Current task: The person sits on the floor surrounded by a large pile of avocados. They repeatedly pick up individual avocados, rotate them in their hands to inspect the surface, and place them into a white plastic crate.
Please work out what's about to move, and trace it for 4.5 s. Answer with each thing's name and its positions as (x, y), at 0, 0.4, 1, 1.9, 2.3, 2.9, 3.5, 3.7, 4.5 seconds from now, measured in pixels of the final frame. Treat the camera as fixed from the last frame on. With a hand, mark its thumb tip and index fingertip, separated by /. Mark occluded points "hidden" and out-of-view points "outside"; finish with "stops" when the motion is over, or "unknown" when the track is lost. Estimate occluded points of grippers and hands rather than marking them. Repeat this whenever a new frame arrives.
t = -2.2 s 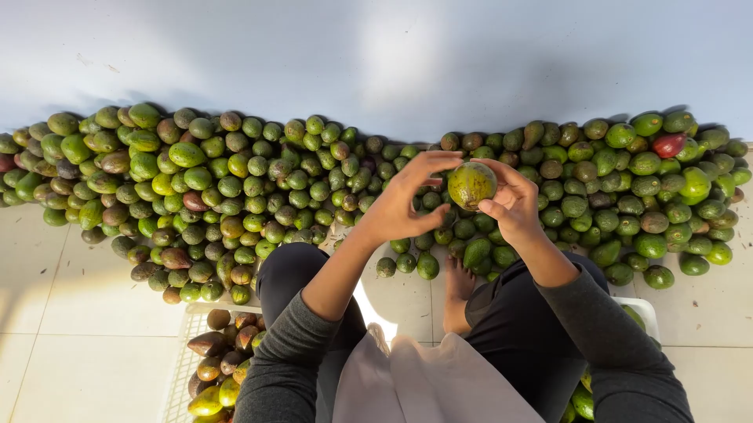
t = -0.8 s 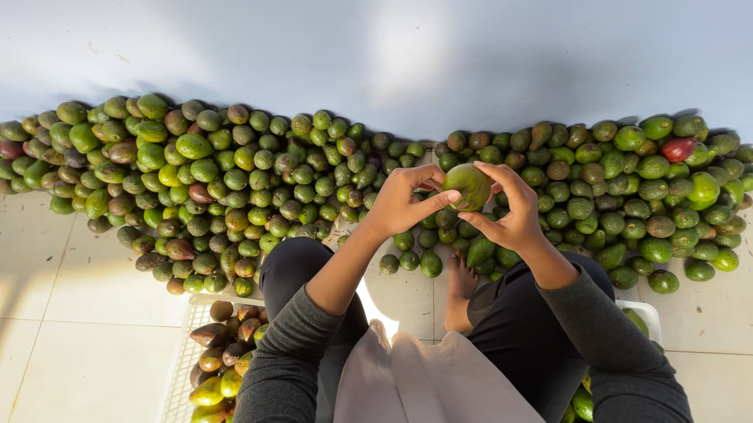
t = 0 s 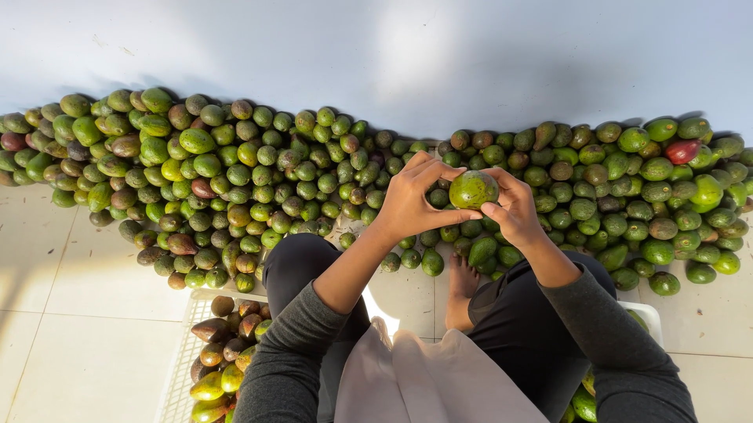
round green avocado with brown scarring: (473, 190) (475, 182) (600, 241) (616, 386) (616, 387) (616, 387) (616, 387) (616, 387) hidden
dark green oval avocado: hidden hidden hidden (530, 173) (530, 173) (530, 173) (533, 172) (538, 166) (515, 158)
left hand: (477, 212)/(462, 172) (473, 199)/(474, 160) (473, 198)/(487, 180) (465, 187)/(472, 172) (418, 227)/(428, 202) (382, 246)/(383, 212) (364, 247)/(362, 218) (373, 241)/(373, 211) (440, 197)/(446, 174)
right hand: (485, 200)/(474, 176) (502, 180)/(478, 163) (644, 234)/(607, 212) (643, 384)/(626, 375) (639, 329)/(624, 324) (528, 192)/(530, 191) (523, 170)/(541, 167) (527, 165)/(546, 161) (529, 165)/(522, 141)

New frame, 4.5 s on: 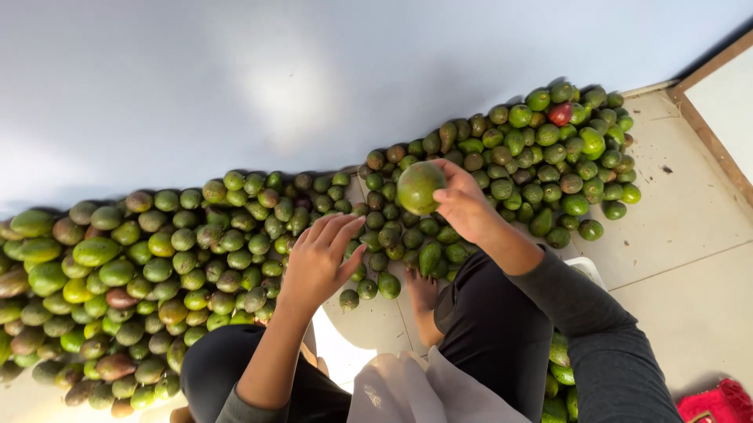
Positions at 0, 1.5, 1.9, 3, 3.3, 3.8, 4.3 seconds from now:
dark green oval avocado: (421, 188) (362, 218) (370, 206) (371, 213) (363, 218) (365, 220) (369, 225)
left hand: (366, 246)/(364, 222) (357, 224)/(347, 190) (365, 229)/(349, 186) (369, 236)/(354, 196) (355, 225)/(348, 199) (365, 234)/(348, 197) (379, 252)/(361, 199)
right hand: (435, 192)/(423, 169) (377, 238)/(373, 191) (387, 222)/(383, 179) (392, 226)/(391, 188) (376, 238)/(376, 201) (378, 244)/(375, 191) (389, 222)/(382, 193)

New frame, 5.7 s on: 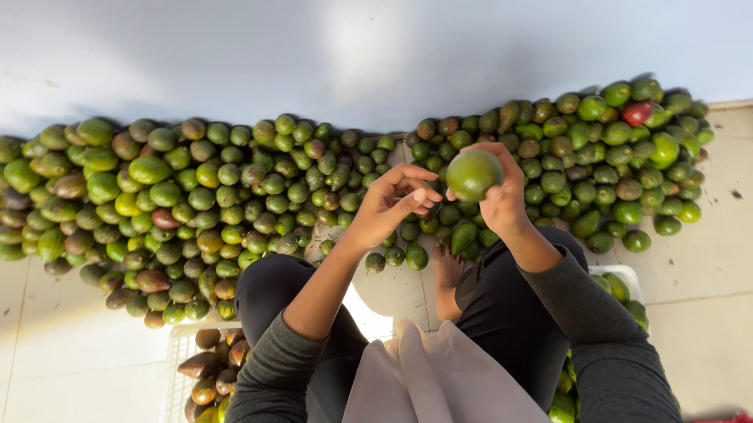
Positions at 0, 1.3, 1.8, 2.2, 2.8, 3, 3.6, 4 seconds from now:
dark green oval avocado: (474, 175) (594, 401) (584, 392) hidden hidden hidden hidden hidden
bright green pear-shaped avocado: hidden hidden hidden hidden hidden hidden (478, 146) (471, 133)
left hand: (424, 191)/(435, 176) (431, 197)/(430, 183) (417, 195)/(419, 183) (372, 252)/(375, 226) (357, 243)/(353, 214) (370, 244)/(366, 213) (368, 243)/(364, 211) (398, 205)/(401, 174)
right hand: (500, 192)/(470, 150) (619, 385)/(602, 387) (628, 375)/(615, 368) (571, 260)/(567, 254) (485, 168)/(494, 154) (484, 177)/(489, 163) (476, 149)/(479, 138) (471, 140)/(466, 120)

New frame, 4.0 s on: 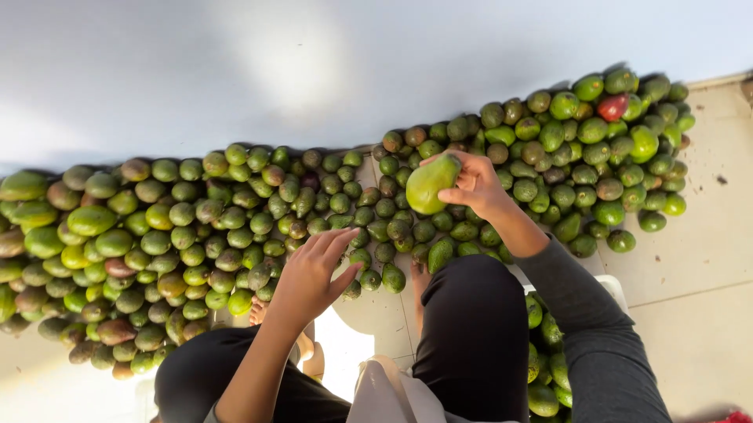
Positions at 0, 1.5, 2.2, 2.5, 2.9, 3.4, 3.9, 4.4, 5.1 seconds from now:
bright green pear-shaped avocado: (432, 184) (365, 232) (355, 252) (338, 256) (354, 254) (338, 234) (360, 239) (347, 244) (363, 223)
left hand: (358, 267)/(359, 232) (355, 233)/(362, 220) (362, 283)/(340, 231) (336, 260)/(329, 225) (350, 268)/(339, 222) (321, 244)/(320, 208) (359, 268)/(327, 208) (325, 238)/(328, 208) (354, 255)/(338, 206)
right hand: (431, 194)/(425, 168) (362, 267)/(357, 205) (367, 278)/(363, 206) (362, 270)/(338, 262) (364, 278)/(364, 213) (365, 259)/(354, 239) (383, 250)/(376, 200) (365, 268)/(336, 252) (390, 225)/(388, 206)

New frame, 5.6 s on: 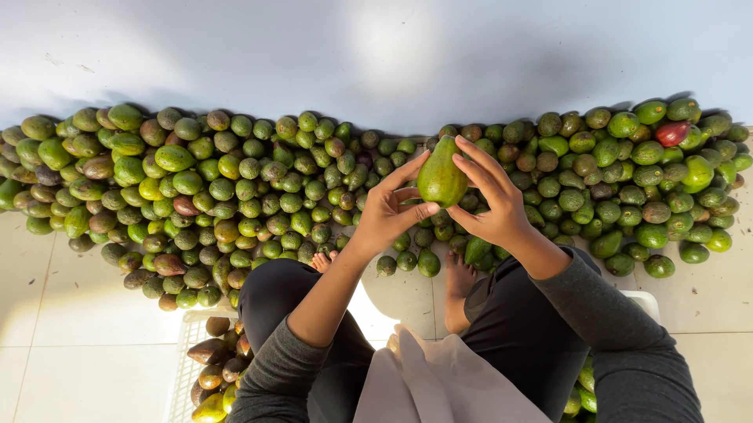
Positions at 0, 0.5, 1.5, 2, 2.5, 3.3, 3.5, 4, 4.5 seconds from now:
bright green pear-shaped avocado: (442, 174) (441, 181) (434, 154) (455, 158) (435, 158) (441, 158) (430, 164) (447, 160) (440, 156)
left hand: (438, 205)/(426, 152) (439, 209)/(426, 153) (441, 179)/(420, 125) (431, 174)/(432, 133) (435, 171)/(427, 137) (445, 183)/(431, 131) (427, 169)/(414, 139) (449, 186)/(440, 138) (438, 170)/(434, 145)
right hand: (447, 195)/(454, 156) (450, 200)/(465, 159) (443, 169)/(423, 166) (464, 171)/(462, 135) (439, 181)/(440, 156) (452, 181)/(465, 146) (455, 189)/(428, 171) (457, 172)/(472, 148) (443, 184)/(463, 147)

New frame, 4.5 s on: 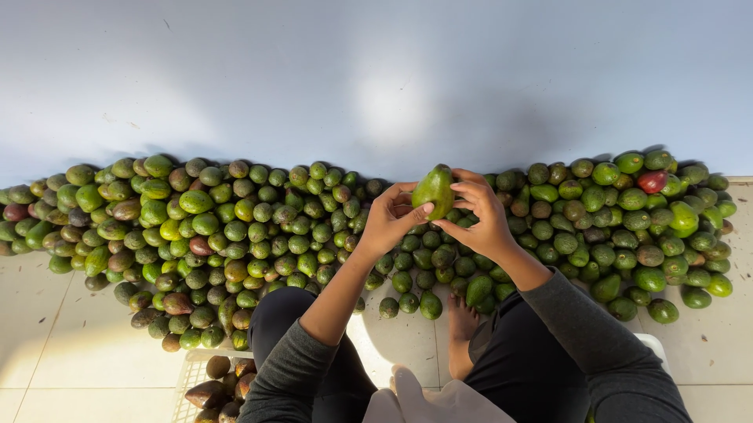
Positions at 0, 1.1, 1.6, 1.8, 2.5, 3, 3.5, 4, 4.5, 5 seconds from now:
bright green pear-shaped avocado: (433, 194) (257, 270) outside outside hidden hidden hidden hidden hidden hidden
left hand: (431, 205)/(428, 185) (286, 258)/(243, 251) outside outside (197, 420)/(207, 401) (251, 185)/(265, 176) (427, 170)/(434, 170) (421, 233)/(411, 224) (427, 236)/(419, 227) (420, 230)/(414, 219)
right hand: (437, 219)/(452, 185) (415, 222)/(408, 197) (423, 219)/(419, 199) (421, 220)/(415, 204) (421, 221)/(416, 211) (445, 219)/(439, 208) (482, 193)/(479, 184) (503, 167)/(501, 163) (480, 210)/(481, 188) (486, 195)/(486, 179)

